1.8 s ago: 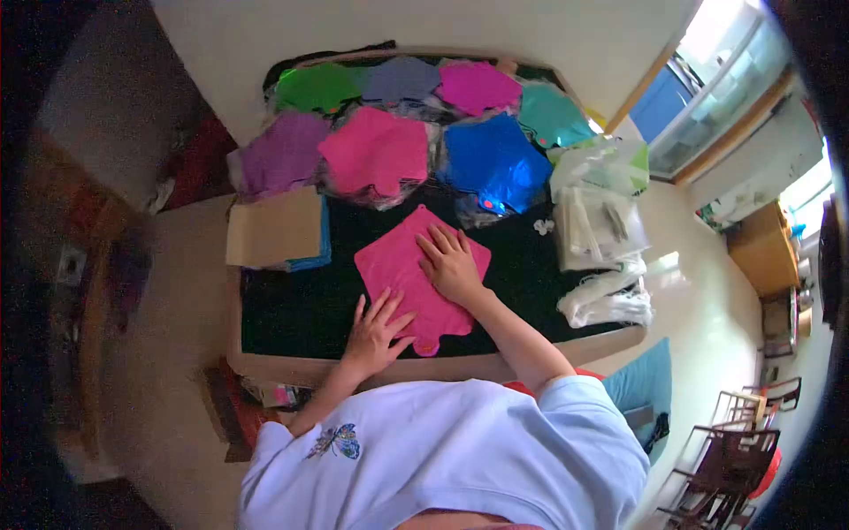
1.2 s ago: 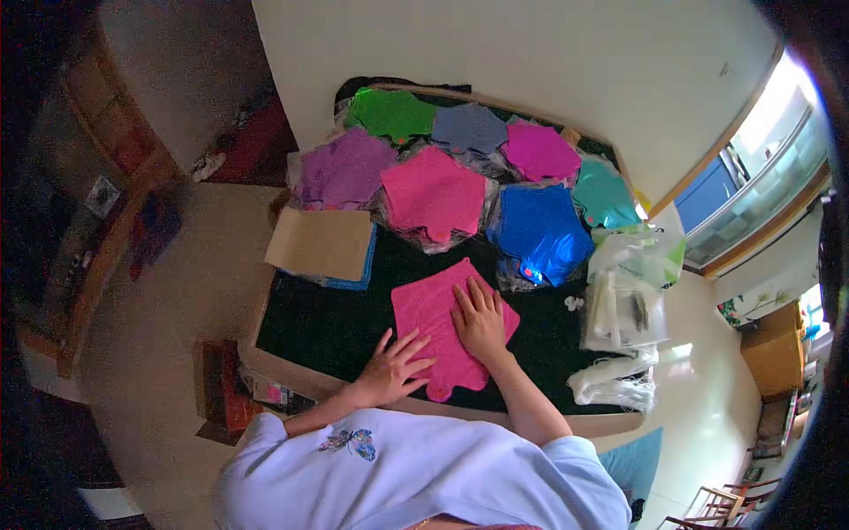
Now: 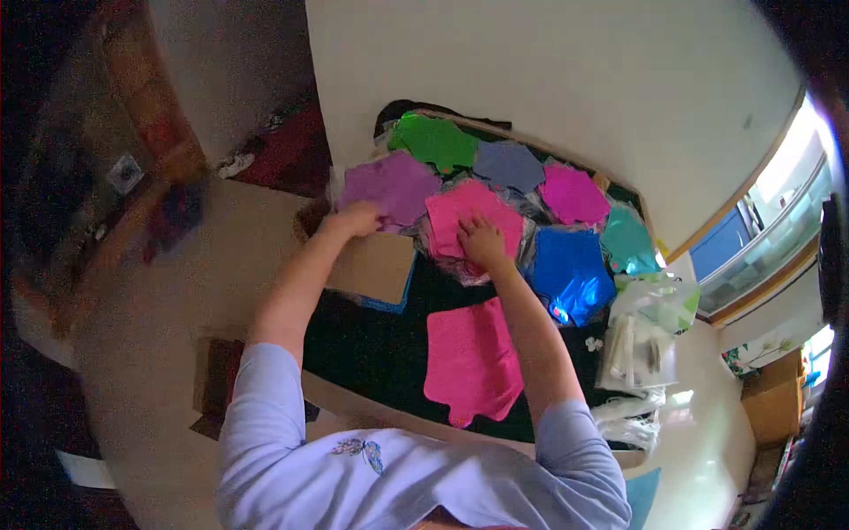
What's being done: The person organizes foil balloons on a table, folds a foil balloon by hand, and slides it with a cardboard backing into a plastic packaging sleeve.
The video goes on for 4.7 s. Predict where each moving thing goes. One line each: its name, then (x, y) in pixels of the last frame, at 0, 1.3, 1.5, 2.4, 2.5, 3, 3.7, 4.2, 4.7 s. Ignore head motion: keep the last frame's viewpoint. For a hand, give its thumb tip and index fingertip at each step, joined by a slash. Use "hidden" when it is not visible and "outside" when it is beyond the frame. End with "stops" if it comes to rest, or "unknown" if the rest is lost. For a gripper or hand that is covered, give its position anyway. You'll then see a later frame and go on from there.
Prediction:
purple foil balloon: (390, 187) (388, 174) (388, 170) (482, 106) (501, 113) (488, 139) (448, 137) (509, 140) (570, 104)
green foil balloon: (434, 140) (434, 140) (434, 140) (434, 140) (434, 140) (434, 140) (412, 124) (491, 100) (580, 96)
left hand: (381, 226)/(384, 215) (375, 207)/(370, 202) (376, 199)/(372, 192) (383, 210)/(386, 195) (386, 196)/(385, 189) (437, 163)/(439, 161) (436, 150)/(435, 143) (433, 168)/(434, 154) (461, 166)/(468, 158)
right hand: (459, 231)/(460, 215) (400, 222)/(399, 213) (390, 207)/(394, 202) (527, 87)/(528, 90) (537, 93)/(539, 96) (476, 164)/(475, 162) (441, 153)/(442, 148) (526, 105)/(531, 111) (566, 127)/(567, 122)

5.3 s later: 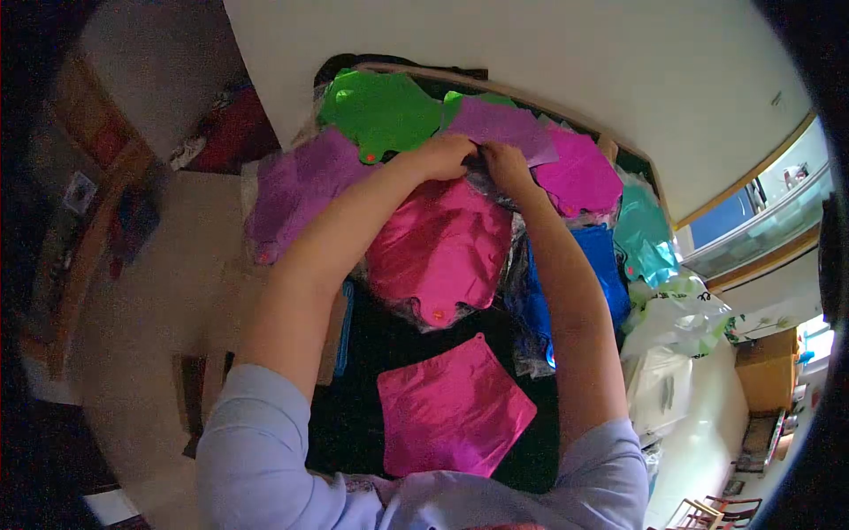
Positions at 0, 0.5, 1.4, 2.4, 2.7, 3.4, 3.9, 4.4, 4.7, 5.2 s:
purple foil balloon: (501, 130) (504, 131) hidden (628, 150) (596, 176) (599, 177) (663, 202) (718, 230) (701, 199) (658, 246)
green foil balloon: (458, 102) (461, 106) hidden (656, 136) (590, 155) (590, 158) hidden hidden hidden (654, 230)
magenta foil balloon: (578, 174) (578, 174) (578, 174) (578, 174) (578, 174) (565, 203) (598, 160) (711, 172) hidden hidden
left hand: (465, 157)/(472, 155) (470, 152)/(469, 151) (474, 172)/(485, 158) (549, 203)/(544, 197) (565, 201)/(562, 199) (571, 188)/(567, 186) (576, 212)/(583, 191) (561, 215)/(573, 196) (588, 226)/(592, 204) (630, 278)/(627, 275)
right hand: (486, 151)/(482, 147) (489, 153)/(485, 146) (548, 82)/(549, 79) (612, 177)/(607, 162) (577, 199)/(572, 195) (578, 199)/(577, 192) (637, 152)/(638, 143) (755, 177)/(758, 177) (706, 238)/(703, 223) (642, 267)/(638, 261)

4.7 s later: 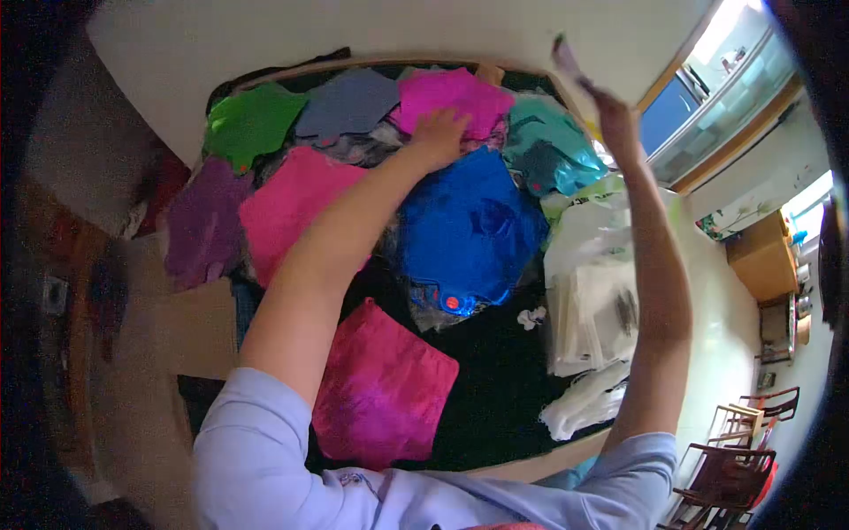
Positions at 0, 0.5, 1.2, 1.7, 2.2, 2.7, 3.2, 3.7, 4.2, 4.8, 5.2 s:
purple foil balloon: (570, 64) (560, 137) (564, 127) (583, 110) (612, 84) (472, 211) (474, 206) (470, 206) (472, 192) (468, 169) (453, 217)
teal foil balloon: (552, 146) (552, 146) (554, 157) (652, 96) hidden hidden hidden hidden hidden hidden hidden
shiny blue foil balloon: (471, 228) (471, 228) (471, 228) (471, 228) (471, 228) (471, 228) (471, 228) (464, 241) (468, 237) (476, 203) (567, 81)
left hand: (464, 137)/(464, 115) (532, 174)/(529, 172) (536, 166)/(542, 149) (535, 185)/(542, 160) (469, 203)/(475, 191) (443, 275)/(438, 273) (459, 294)/(451, 289) (448, 265)/(447, 256) (456, 244)/(452, 237) (455, 254)/(457, 237) (462, 255)/(467, 228)
right hand: (593, 100)/(584, 88) (549, 162)/(544, 158) (562, 148)/(559, 137) (699, 96)/(701, 99) (612, 126)/(605, 111) (468, 264)/(460, 251) (477, 256)/(473, 245) (471, 255)/(470, 246) (475, 246)/(471, 235) (492, 205)/(492, 203) (649, 59)/(643, 63)

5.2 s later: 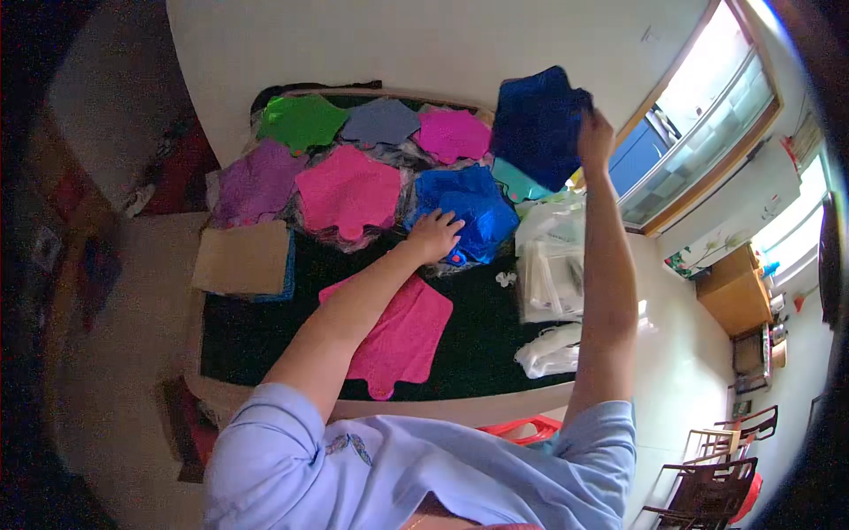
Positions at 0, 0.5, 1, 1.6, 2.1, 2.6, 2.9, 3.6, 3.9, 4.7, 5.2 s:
purple foil balloon: (461, 194) (446, 238) (381, 333) (378, 329) (384, 331) (386, 324) stops
left hand: (457, 239)/(462, 221) (356, 272)/(361, 261) (349, 309)/(342, 286) (367, 390)/(381, 356) (344, 319)/(337, 286) (376, 377)/(387, 341) (375, 374)/(384, 340) unknown
right hand: (583, 109)/(582, 112) (479, 290)/(463, 267) (419, 326)/(425, 298) (420, 296)/(418, 275) (450, 314)/(453, 297) (456, 341)/(459, 333) (431, 354)/(425, 346) (440, 317)/(446, 303) (447, 329)/(464, 301) (409, 270)/(412, 260) (395, 258)/(398, 249)

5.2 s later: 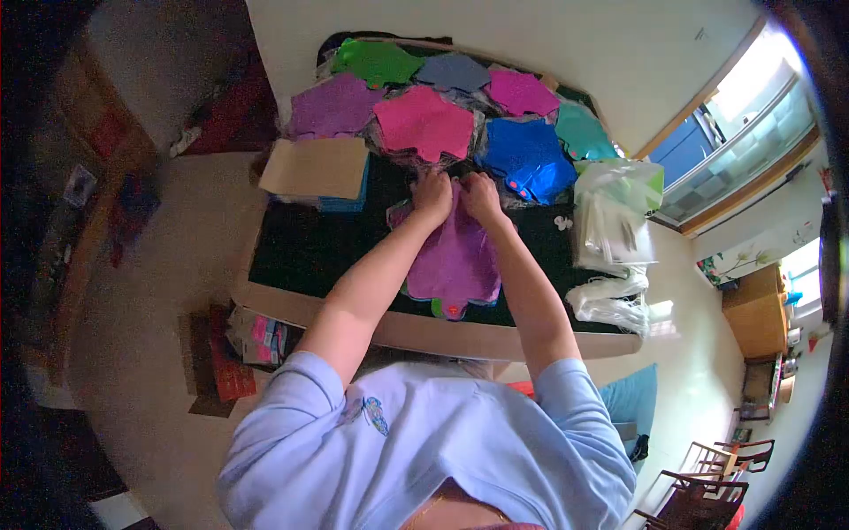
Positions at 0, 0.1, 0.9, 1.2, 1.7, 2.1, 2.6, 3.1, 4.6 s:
left hand: (447, 180)/(441, 176) (448, 182)/(443, 175) (426, 280)/(424, 270) (442, 185)/(438, 176) (441, 182)/(440, 175) (431, 306)/(472, 290) (444, 313)/(466, 307) (437, 203)/(439, 185) (445, 185)/(441, 179)
right hand: (464, 189)/(468, 182) (471, 187)/(471, 178) (481, 283)/(476, 281) (472, 189)/(475, 187) (464, 182)/(466, 180) (462, 183)/(463, 179) (464, 181)/(465, 178) (464, 181)/(466, 179) (465, 177)/(471, 172)

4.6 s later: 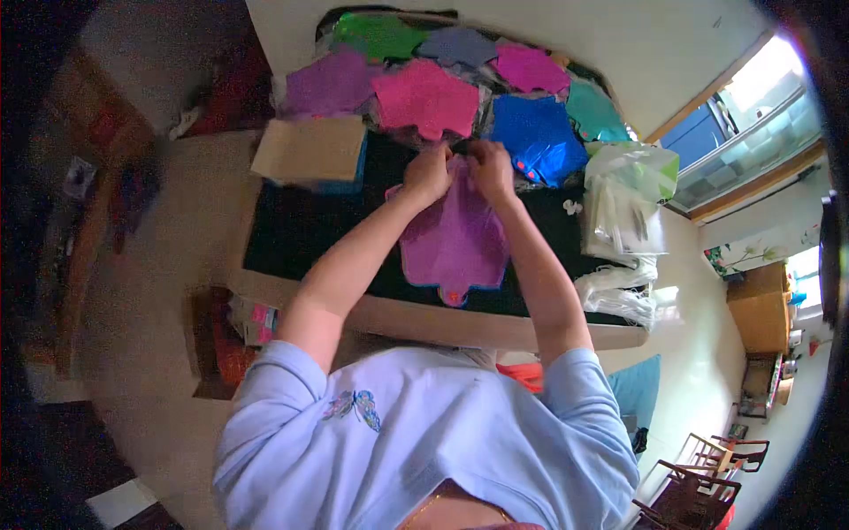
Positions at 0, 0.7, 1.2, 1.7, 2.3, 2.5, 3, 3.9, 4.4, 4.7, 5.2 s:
left hand: (447, 163)/(443, 157) (440, 289)/(438, 283) (452, 292)/(455, 286) (449, 200)/(446, 188) (454, 157)/(448, 152) (436, 221)/(431, 217) (436, 294)/(435, 287) (437, 297)/(448, 283) (437, 289)/(440, 282) (435, 298)/(442, 286) (434, 287)/(437, 279)
right hand: (469, 155)/(475, 150) (483, 286)/(476, 285) (489, 272)/(484, 264) (490, 208)/(488, 201) (469, 160)/(470, 157) (486, 222)/(485, 221) (478, 289)/(476, 287) (498, 305)/(480, 287) (487, 317)/(468, 302) (488, 314)/(470, 298) (470, 293)/(468, 283)

